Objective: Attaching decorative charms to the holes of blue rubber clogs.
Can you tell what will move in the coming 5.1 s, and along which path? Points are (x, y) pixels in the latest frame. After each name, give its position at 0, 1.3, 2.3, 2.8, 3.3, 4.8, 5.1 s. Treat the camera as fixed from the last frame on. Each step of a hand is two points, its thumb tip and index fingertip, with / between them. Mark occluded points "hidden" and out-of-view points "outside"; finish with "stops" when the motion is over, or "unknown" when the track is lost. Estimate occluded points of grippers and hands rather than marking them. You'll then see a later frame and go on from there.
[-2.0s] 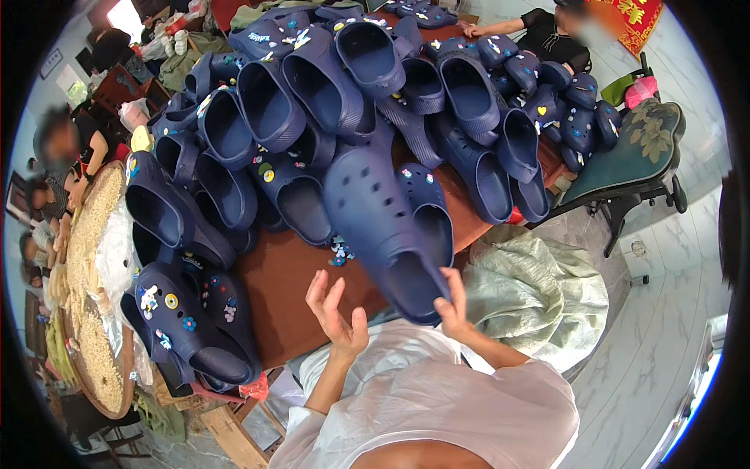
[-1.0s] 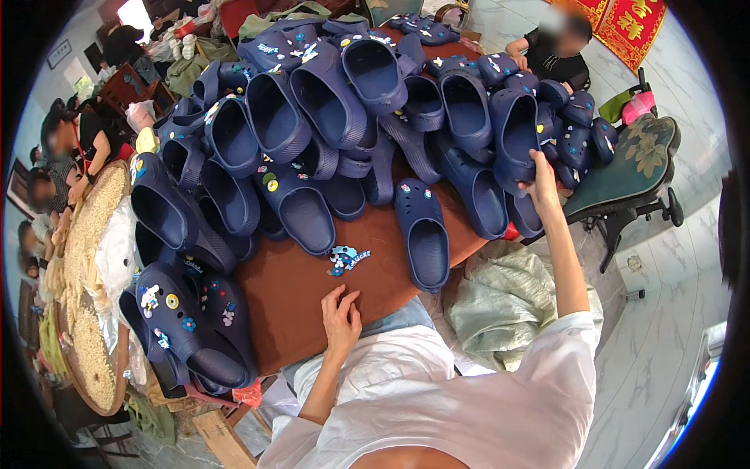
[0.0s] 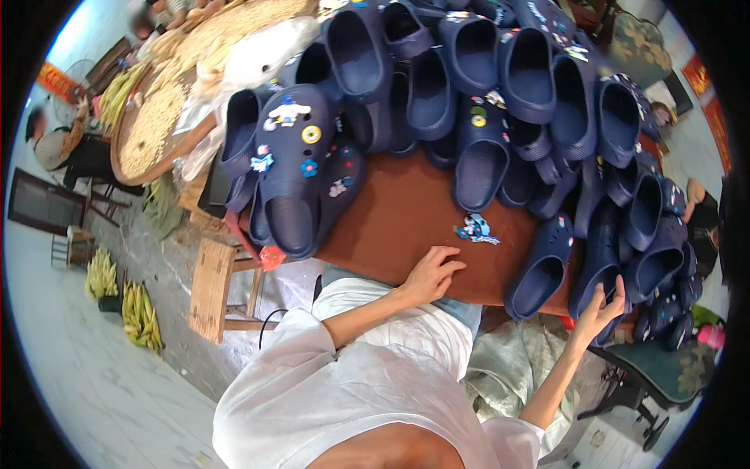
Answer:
navy rubber clog: (295, 166) (404, 232) (411, 256) (410, 258) (410, 255) stops
white cartoon dog charm: (287, 113) (437, 193) (414, 189) hidden hidden (417, 193) (414, 192)
yellow ring charm: (312, 135) (443, 222) (436, 208) (435, 210) (432, 206) (460, 221) (457, 216)
blue flower charm: (308, 168) (426, 245) hidden hidden (434, 232) stops
blue lettering charm: (261, 159) (390, 211) hidden hidden hidden hidden hidden
left hand: (447, 275)/(461, 265) (383, 245)/(403, 228) (420, 230)/(434, 215) (430, 201)/(436, 189) (429, 194)/(430, 184) stops
right hand: (603, 286)/(620, 278) (489, 249)/(489, 241) (434, 222)/(444, 211) (431, 214)/(447, 203) (424, 212)/(446, 203) (456, 222)/(468, 221) (426, 228)/(442, 230)

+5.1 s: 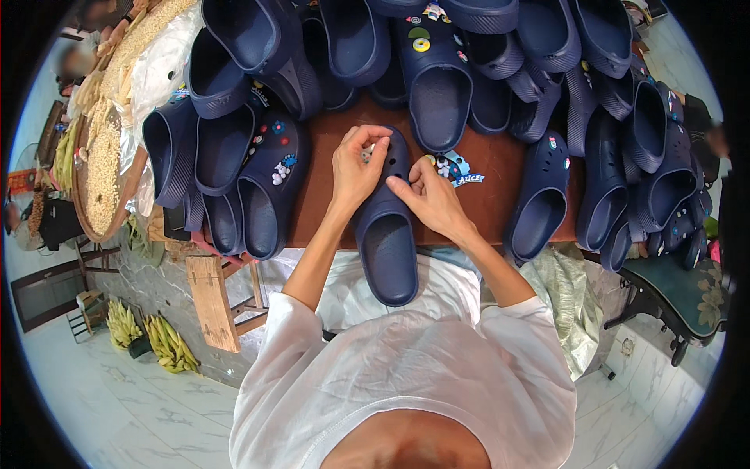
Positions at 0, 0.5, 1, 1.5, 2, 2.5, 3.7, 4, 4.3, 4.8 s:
white cartoon dog charm: (368, 150) (356, 160) hidden hidden hidden hidden (470, 144) stops
blue flower charm: (410, 188) (417, 187) (439, 177) hidden hidden hidden hidden hidden hidden hidden
left hand: (386, 140)/(386, 134) (368, 146)/(370, 140) (343, 164)/(337, 155) (367, 157)/(341, 155) (353, 152)/(349, 151) (425, 152)/(428, 148) (360, 201)/(349, 185) stops
right hand: (395, 185)/(415, 181) (422, 177)/(417, 175) (447, 166)/(453, 159) (400, 184)/(404, 177) (405, 187)/(408, 180) (446, 181)/(437, 175) (387, 184)/(383, 168) (366, 197)/(362, 171) (365, 189)/(364, 174) (362, 182)/(366, 176)

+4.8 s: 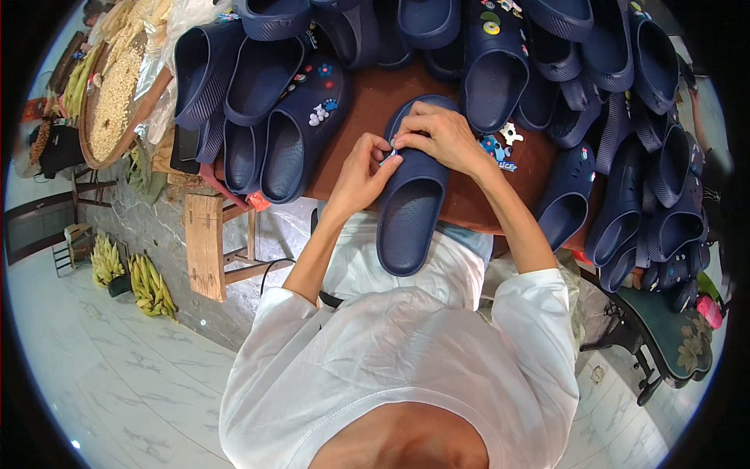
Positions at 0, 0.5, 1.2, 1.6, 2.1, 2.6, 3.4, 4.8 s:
navy rubber clog: (415, 188) (412, 184) (416, 183) (415, 183) (415, 182) (423, 185) (419, 179) (672, 141)
blue lettering charm: (394, 151) (387, 142) (513, 151) (506, 154) stops
left hand: (393, 157)/(385, 149) (377, 143)/(379, 141) (404, 148)/(387, 129) (403, 135)/(376, 142) (387, 134)/(378, 142) (452, 141)/(438, 150) (397, 182)/(422, 148) (538, 230)/(552, 189)
right hand: (402, 143)/(405, 138) (400, 139)/(402, 133) (518, 153)/(523, 147) (423, 190)/(433, 167) (427, 189)/(433, 165) (446, 165)/(457, 144) (451, 210)/(467, 187) (663, 171)/(663, 166)

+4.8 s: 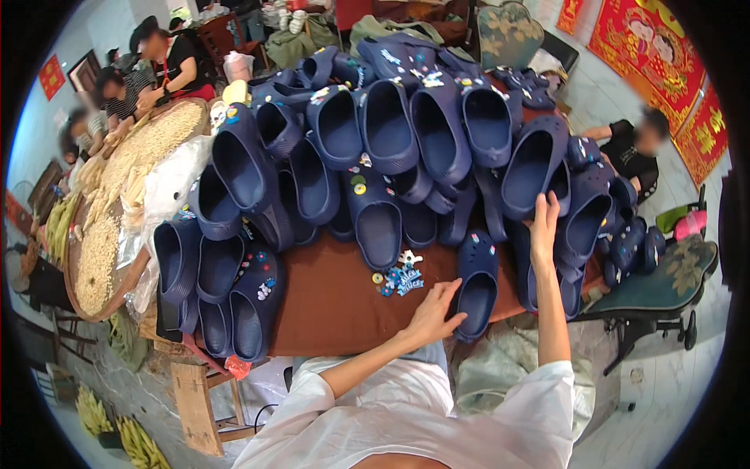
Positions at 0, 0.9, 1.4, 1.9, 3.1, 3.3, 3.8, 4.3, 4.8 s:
navy rubber clog: (534, 166) (519, 182) stops
navy rubber clog: (476, 285) (427, 315) (353, 322) (355, 323) (353, 326) (353, 328) (360, 330) (438, 307) (498, 281)
left hand: (463, 314)/(458, 278) (400, 335)/(408, 297) (340, 347)/(326, 317) (346, 279)/(323, 268) (358, 275)/(352, 268) (392, 283)/(394, 271) (377, 279)/(380, 261) (279, 298)/(282, 288) (272, 293)/(273, 280)
right hand: (542, 195)/(547, 190) (503, 263)/(503, 254) (366, 293)/(370, 280) (352, 284)/(370, 273) (358, 315)/(366, 289) (374, 317)/(383, 297) (380, 338)/(380, 310) (472, 316)/(463, 292) (521, 281)/(520, 264)

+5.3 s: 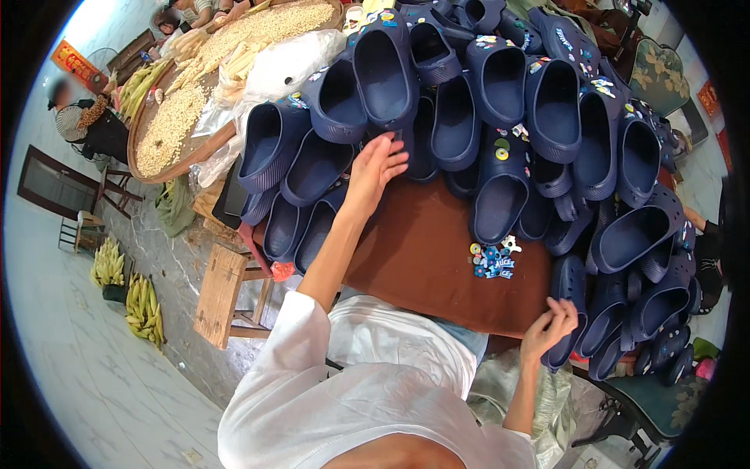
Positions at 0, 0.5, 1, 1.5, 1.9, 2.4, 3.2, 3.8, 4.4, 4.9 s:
navy rubber clog: (384, 70) (387, 78) (402, 251) (421, 280) (426, 280) (423, 283) stops
white cartoon dog charm: hidden hidden (401, 185) (438, 225) (445, 223) (440, 224) (442, 214) (432, 210) hidden hidden
blue flower charm: hidden hidden (415, 251) (448, 273) (449, 270) (449, 270) (449, 270) (449, 272) hidden hidden
left hand: (384, 140)/(393, 137) (391, 128)/(395, 129) (390, 331)/(396, 313) (374, 338)/(364, 323) (443, 230)/(442, 210) (447, 230)/(444, 211) (440, 215)/(441, 216) (431, 208)/(434, 211) (494, 252)/(503, 241) (432, 236)/(423, 214)
right hand: (553, 315)/(553, 300) (524, 308)/(522, 299) (507, 294)/(504, 285) (466, 262)/(468, 250) (444, 242)/(465, 223) (452, 237)/(459, 227) (442, 237)/(465, 229) (459, 228)/(465, 229) (508, 255)/(511, 243) (441, 262)/(464, 254)

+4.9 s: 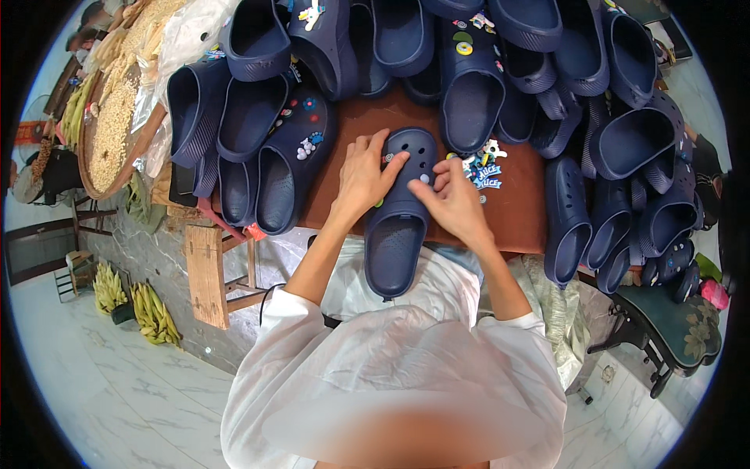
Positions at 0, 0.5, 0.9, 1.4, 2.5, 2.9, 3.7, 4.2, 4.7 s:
left hand: (400, 155)/(385, 133) (388, 151)/(382, 137) (401, 144)/(399, 143) (472, 168)/(474, 154) (354, 187)/(361, 179) (353, 186)/(368, 192) (381, 205)/(380, 200) (380, 205)/(374, 201) (372, 199)/(375, 200)
right hand: (417, 183)/(441, 170) (419, 176)/(432, 171) (445, 176)/(442, 172) (509, 157)/(505, 158) (395, 203)/(399, 196) (381, 184)/(377, 171) (398, 161)/(399, 158) (493, 166)/(498, 159) (400, 233)/(403, 207)

